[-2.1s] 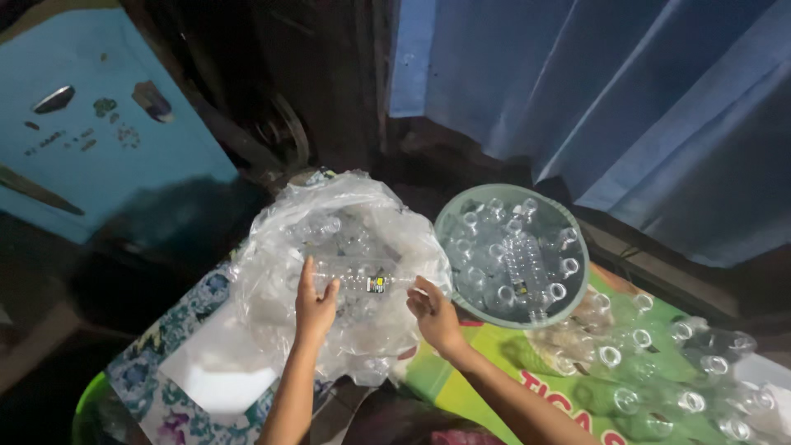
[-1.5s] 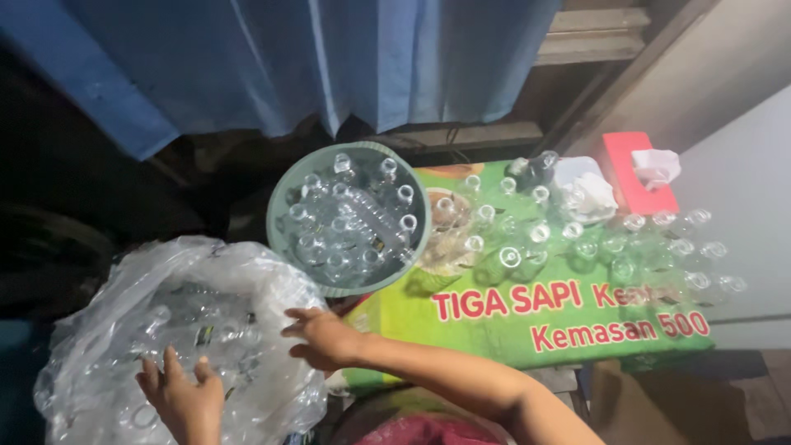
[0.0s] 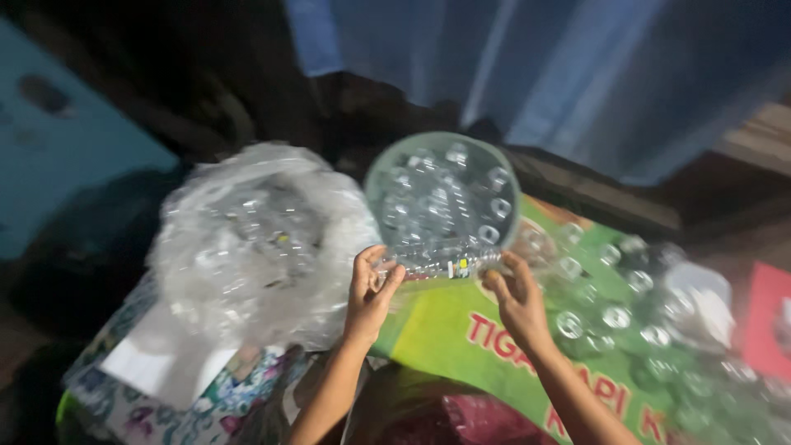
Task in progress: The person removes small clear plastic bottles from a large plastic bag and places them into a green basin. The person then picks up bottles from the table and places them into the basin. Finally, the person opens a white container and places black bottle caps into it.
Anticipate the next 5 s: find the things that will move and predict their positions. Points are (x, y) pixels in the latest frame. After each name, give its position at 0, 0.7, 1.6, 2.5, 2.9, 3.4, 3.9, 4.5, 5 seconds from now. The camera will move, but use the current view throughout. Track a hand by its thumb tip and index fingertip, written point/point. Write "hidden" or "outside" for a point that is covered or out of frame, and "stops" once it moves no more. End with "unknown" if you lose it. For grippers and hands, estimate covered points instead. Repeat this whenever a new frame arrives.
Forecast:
large clear plastic bag: (262, 247) (280, 249) (223, 225) (218, 247) (218, 247) (258, 251) (254, 255) (295, 241) (301, 241)
small clear labelled bottle: (439, 265) (243, 218) (243, 218) (243, 218) (243, 218) (243, 218) hidden hidden hidden
small clear labelled bottle: (451, 210) (451, 210) (451, 210) (472, 210) (469, 217) (409, 206) (310, 210) (353, 211) (355, 218)
left hand: (401, 270)/(383, 244) (243, 239)/(237, 225) (110, 201)/(106, 198) (257, 241)/(245, 220) (370, 286)/(365, 262) (350, 301)/(321, 261) (349, 315)/(340, 301) (292, 174)/(293, 153) (279, 163)/(277, 144)
right hand: (492, 275)/(499, 255) (323, 293)/(321, 267) (364, 181)/(366, 159) (458, 231)/(476, 211) (474, 253)/(502, 238) (433, 241)/(442, 230) (341, 246)/(363, 235) (376, 253)/(399, 247) (375, 259)/(395, 254)

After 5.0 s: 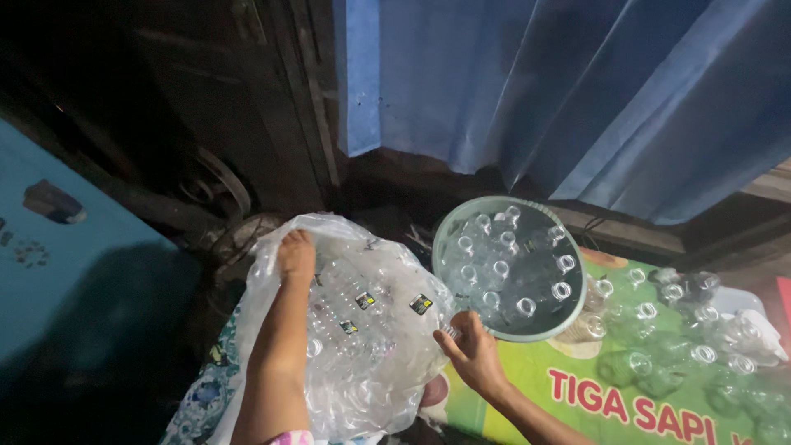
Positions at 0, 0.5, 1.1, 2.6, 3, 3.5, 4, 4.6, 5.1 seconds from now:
large clear plastic bag: (349, 324) (341, 317) (328, 310) (303, 326) (310, 340) (330, 342) (318, 345) (331, 344) (305, 331)
small clear labelled bottle: (408, 294) (400, 289) (367, 284) (341, 318) hidden hidden hidden hidden hidden
left hand: (307, 245)/(303, 226) (331, 245)/(343, 238) (335, 228)/(332, 224) (208, 337)/(184, 282) (253, 346)/(215, 300) (293, 289)/(293, 261) (230, 291)/(229, 291) (242, 253)/(250, 254) (265, 264)/(261, 260)
right hand: (437, 334)/(455, 326) (427, 330)/(443, 326) (405, 332)/(421, 318) (429, 289)/(417, 254) (397, 282)/(386, 271) (360, 267)/(351, 258) (400, 241)/(393, 239) (364, 270)/(365, 259) (370, 231)/(366, 225)

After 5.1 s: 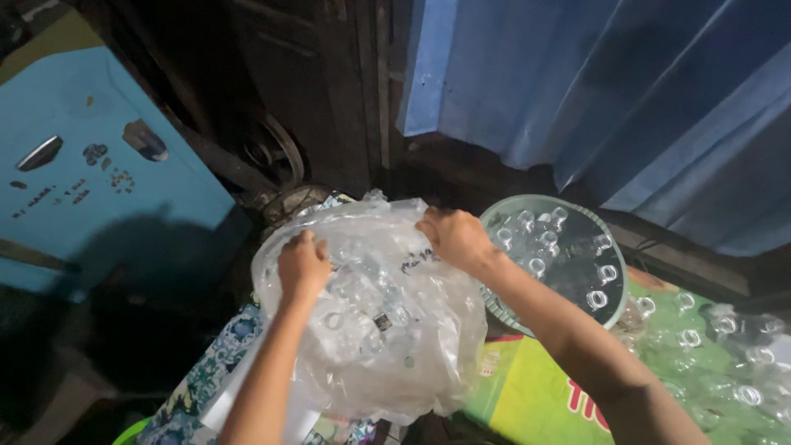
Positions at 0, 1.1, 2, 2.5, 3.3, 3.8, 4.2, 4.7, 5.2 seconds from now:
large clear plastic bag: (371, 309) (360, 299) (376, 290) (378, 308) (381, 303) (365, 292) (342, 320) (359, 299) (348, 277)
left hand: (324, 242)/(320, 237) (384, 277)/(382, 256) (344, 233)/(334, 214) (362, 290)/(352, 211) (297, 208)/(306, 209) (244, 186)/(246, 188) (377, 354)/(366, 318) (386, 418)/(355, 393) (348, 402)/(358, 385)
right hand: (430, 224)/(425, 218) (474, 290)/(459, 284) (490, 241)/(484, 230) (443, 260)/(444, 231) (369, 336)/(367, 298) (402, 431)/(395, 414) (387, 311)/(393, 257) (421, 239)/(427, 221) (417, 207)/(411, 189)

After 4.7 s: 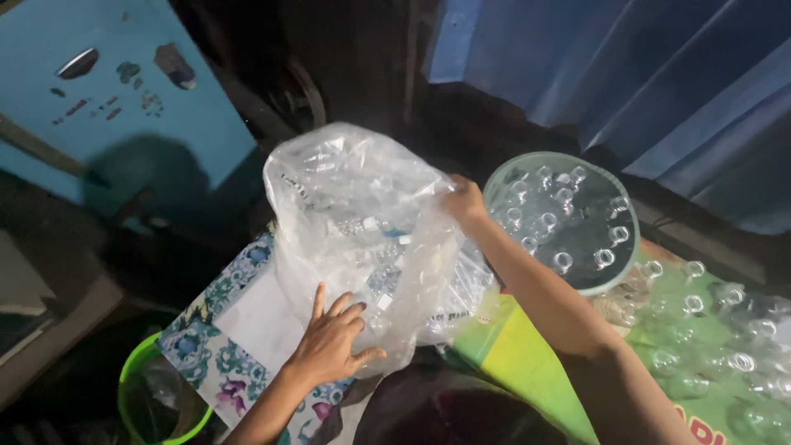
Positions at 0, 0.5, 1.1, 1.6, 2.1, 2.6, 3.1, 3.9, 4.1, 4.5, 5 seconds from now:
large clear plastic bag: (371, 247) (363, 224) (382, 244) (364, 248) (386, 242) stops
small clear labelled bottle: hidden hidden hidden hidden (693, 377) (724, 389) (693, 392) (570, 342) (506, 313) (402, 270) (400, 256)
left hand: (385, 354)/(358, 328) (350, 336)/(362, 322) (400, 343)/(428, 323) (430, 345)/(422, 306) (526, 363)/(547, 313) (648, 434)/(670, 386) (647, 430)/(650, 386) (507, 344)/(482, 313) (447, 321)/(423, 296) (381, 285)/(339, 267) (371, 286)/(335, 259)
right hand: (441, 195)/(449, 178) (442, 159)/(438, 140) (445, 280)/(423, 228) (429, 303)/(429, 258) (552, 352)/(582, 317) (669, 404)/(703, 383) (686, 388)/(689, 375) (638, 350)/(637, 332) (566, 324)/(564, 302) (458, 281)/(454, 258) (436, 291)/(432, 269)

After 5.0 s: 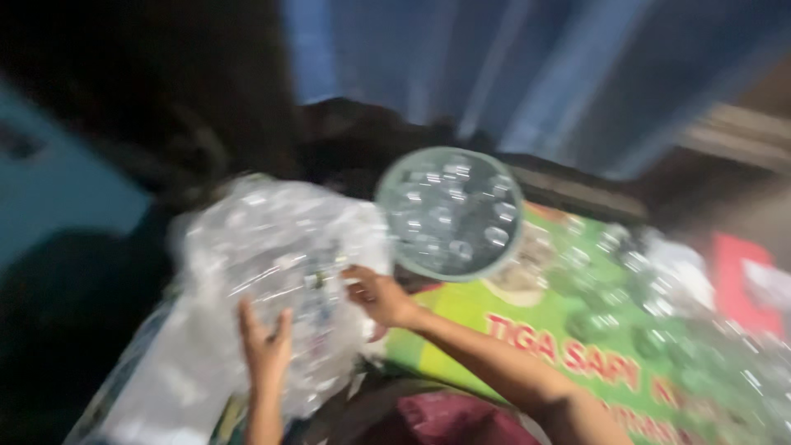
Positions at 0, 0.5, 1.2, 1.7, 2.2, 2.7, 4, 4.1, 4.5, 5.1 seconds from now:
small clear labelled bottle: hidden (627, 326) (637, 323) (621, 335) (529, 302) (399, 296) (290, 240) (290, 240) (296, 243) (296, 243)
left hand: (288, 309)/(244, 293) (459, 297)/(446, 261) (613, 361)/(608, 326) (584, 343)/(575, 308) (487, 315)/(462, 288) (362, 306)/(335, 290) (272, 246)/(250, 232) (272, 245)/(248, 229) (336, 231)/(315, 206) (523, 287)/(525, 273)
right hand: (352, 297)/(345, 277) (498, 296)/(500, 278) (623, 329)/(633, 315) (633, 324)/(628, 310) (577, 289)/(573, 276) (459, 288)/(455, 267) (350, 262)/(346, 224) (352, 262)/(349, 225) (374, 262)/(379, 223) (540, 276)/(552, 255)

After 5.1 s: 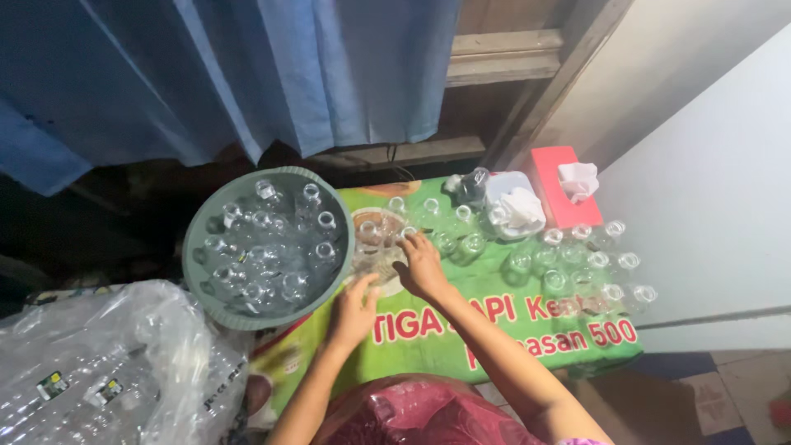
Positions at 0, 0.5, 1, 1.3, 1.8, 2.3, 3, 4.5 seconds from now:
large clear plastic bag: (117, 368) (117, 368) (117, 368) (117, 368) (117, 368) outside outside outside
small clear labelled bottle: (393, 251) (386, 272) (338, 286) (251, 320) (155, 411) (174, 420) hidden hidden
small clear labelled bottle: (368, 241) (368, 241) (368, 241) (368, 241) (368, 241) (368, 241) (368, 241) (359, 267)
left hand: (375, 290)/(374, 275) (387, 304)/(383, 292) (324, 322)/(297, 306) (221, 365)/(184, 355) outside outside (214, 404)/(198, 378) (353, 301)/(314, 271)
right hand: (396, 266)/(398, 242) (404, 268)/(402, 255) (372, 259)/(366, 246) (313, 293)/(288, 274) (214, 359)/(183, 356) (233, 357)/(204, 355) (240, 344)/(229, 335) (395, 241)/(390, 236)

